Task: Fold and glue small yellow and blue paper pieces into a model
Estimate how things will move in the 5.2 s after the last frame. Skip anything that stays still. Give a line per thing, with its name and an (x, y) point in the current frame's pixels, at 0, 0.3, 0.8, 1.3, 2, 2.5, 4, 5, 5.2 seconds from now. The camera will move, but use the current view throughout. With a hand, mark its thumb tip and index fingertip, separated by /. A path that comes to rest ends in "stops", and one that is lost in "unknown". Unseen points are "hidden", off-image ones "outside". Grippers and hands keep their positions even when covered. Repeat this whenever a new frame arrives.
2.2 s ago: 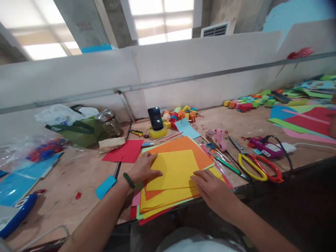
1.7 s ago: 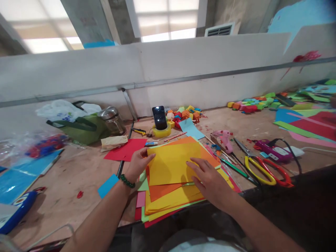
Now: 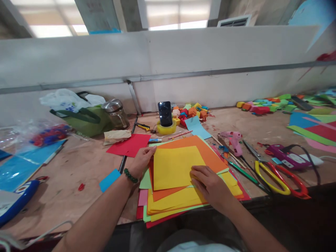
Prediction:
yellow square paper sheet: (177, 167) (177, 167) (177, 168) (177, 166) (188, 163) (182, 170) (179, 173) (180, 166) (179, 167)
green craft knife: (243, 173) (243, 173) (243, 173) (243, 173) (243, 173) (243, 173) (246, 170) (255, 167) (251, 173)
bunch of orange, green and yellow paper sheets: (186, 177) (186, 177) (186, 177) (186, 177) (189, 168) (190, 189) (192, 178) stops
left hand: (161, 146)/(158, 156) (166, 156)/(156, 161) (166, 156)/(156, 161) (165, 153)/(159, 157) (163, 183)/(170, 185) outside/(181, 239) (166, 191)/(167, 175) (180, 150)/(180, 143) unknown
right hand: (195, 177)/(189, 175) (195, 177)/(190, 174) (195, 177)/(190, 174) (196, 176)/(191, 172) (223, 186)/(219, 183) (226, 190)/(220, 183) (240, 176)/(238, 175) (254, 176)/(248, 170) (248, 177)/(240, 171)

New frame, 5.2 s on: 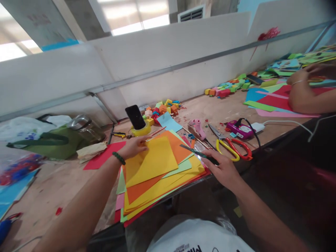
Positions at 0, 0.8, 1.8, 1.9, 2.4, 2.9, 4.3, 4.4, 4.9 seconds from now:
yellow square paper sheet: (153, 165) (156, 166) (156, 166) (157, 166) (157, 165) (155, 165) (160, 167) stops
green craft knife: (200, 154) (190, 152) (188, 150) (188, 150) (188, 150) (191, 151) (194, 155) (192, 155) (190, 158)
right hand: (203, 157)/(199, 154) (196, 154)/(193, 151) (194, 152)/(193, 151) (193, 152)/(192, 150) (194, 151)/(192, 150) (196, 151)/(194, 151) (197, 155)/(194, 154) (196, 155)/(194, 154) (195, 158)/(193, 158)

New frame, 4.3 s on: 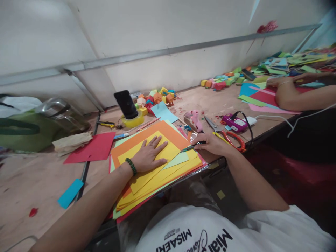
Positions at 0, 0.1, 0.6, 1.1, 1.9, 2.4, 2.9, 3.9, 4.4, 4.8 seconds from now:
green craft knife: (191, 147) (190, 147) (189, 150) (185, 155) (183, 157) (181, 159) (179, 161) (172, 169) (164, 176) (159, 180)
right hand: (192, 147)/(190, 146) (192, 148)/(190, 146) (191, 150)/(188, 150) (189, 154)/(186, 153) (188, 157)/(185, 156) (185, 158)/(183, 158) (183, 159)/(181, 160) (176, 165)/(174, 168) (167, 172)/(166, 175) (165, 175)/(163, 177)

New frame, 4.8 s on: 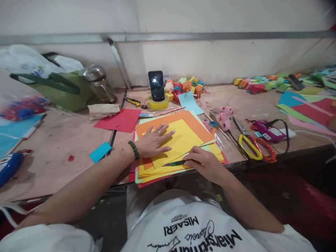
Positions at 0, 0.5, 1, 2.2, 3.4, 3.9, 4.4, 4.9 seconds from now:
green craft knife: (177, 163) (168, 172) (214, 134) (223, 139) stops
right hand: (186, 160)/(183, 161) (185, 164)/(180, 164) (214, 139)/(210, 136) (191, 149)/(188, 146) (199, 151)/(188, 154) (197, 149)/(191, 151) (193, 136)/(192, 125) (194, 164)/(189, 144)

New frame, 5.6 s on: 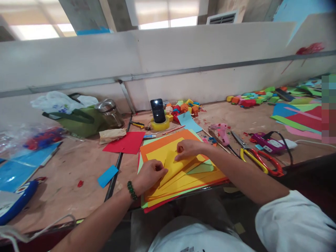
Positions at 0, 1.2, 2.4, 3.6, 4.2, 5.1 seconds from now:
left hand: (166, 170)/(162, 175) (169, 148)/(167, 155) (169, 151)/(167, 161) (169, 153)/(171, 156) stops
right hand: (174, 161)/(178, 155) (184, 149)/(184, 129) (175, 152)/(184, 137) (174, 153)/(183, 139) (174, 152)/(183, 138) (179, 145)/(188, 130)

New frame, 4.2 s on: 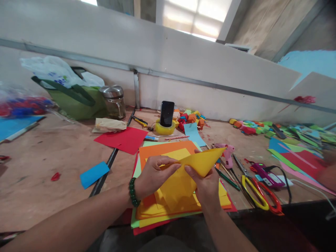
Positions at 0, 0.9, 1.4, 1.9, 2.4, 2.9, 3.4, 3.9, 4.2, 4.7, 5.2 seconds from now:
yellow square paper sheet: (182, 178) (182, 181) (187, 184) (190, 183) (184, 186) (183, 190) (182, 186) (184, 188) (180, 187) (179, 188) (180, 189)
left hand: (180, 165)/(180, 168) (180, 166)/(181, 172) (181, 169)/(181, 178) (183, 169)/(177, 178) (185, 176)/(170, 177) (182, 177)/(165, 177) (183, 171)/(169, 174) (185, 174)/(169, 178) (183, 171)/(166, 175) (181, 174)/(168, 176) (182, 173)/(171, 178)
right hand: (185, 165)/(194, 151) (195, 159)/(202, 144) (212, 157)/(220, 144) (225, 159)/(227, 143) (224, 159)/(229, 143) (220, 156)/(228, 144) (244, 156)/(240, 141) (214, 155)/(215, 147) (213, 155)/(216, 146) (219, 156)/(223, 147) (205, 160)/(208, 146)

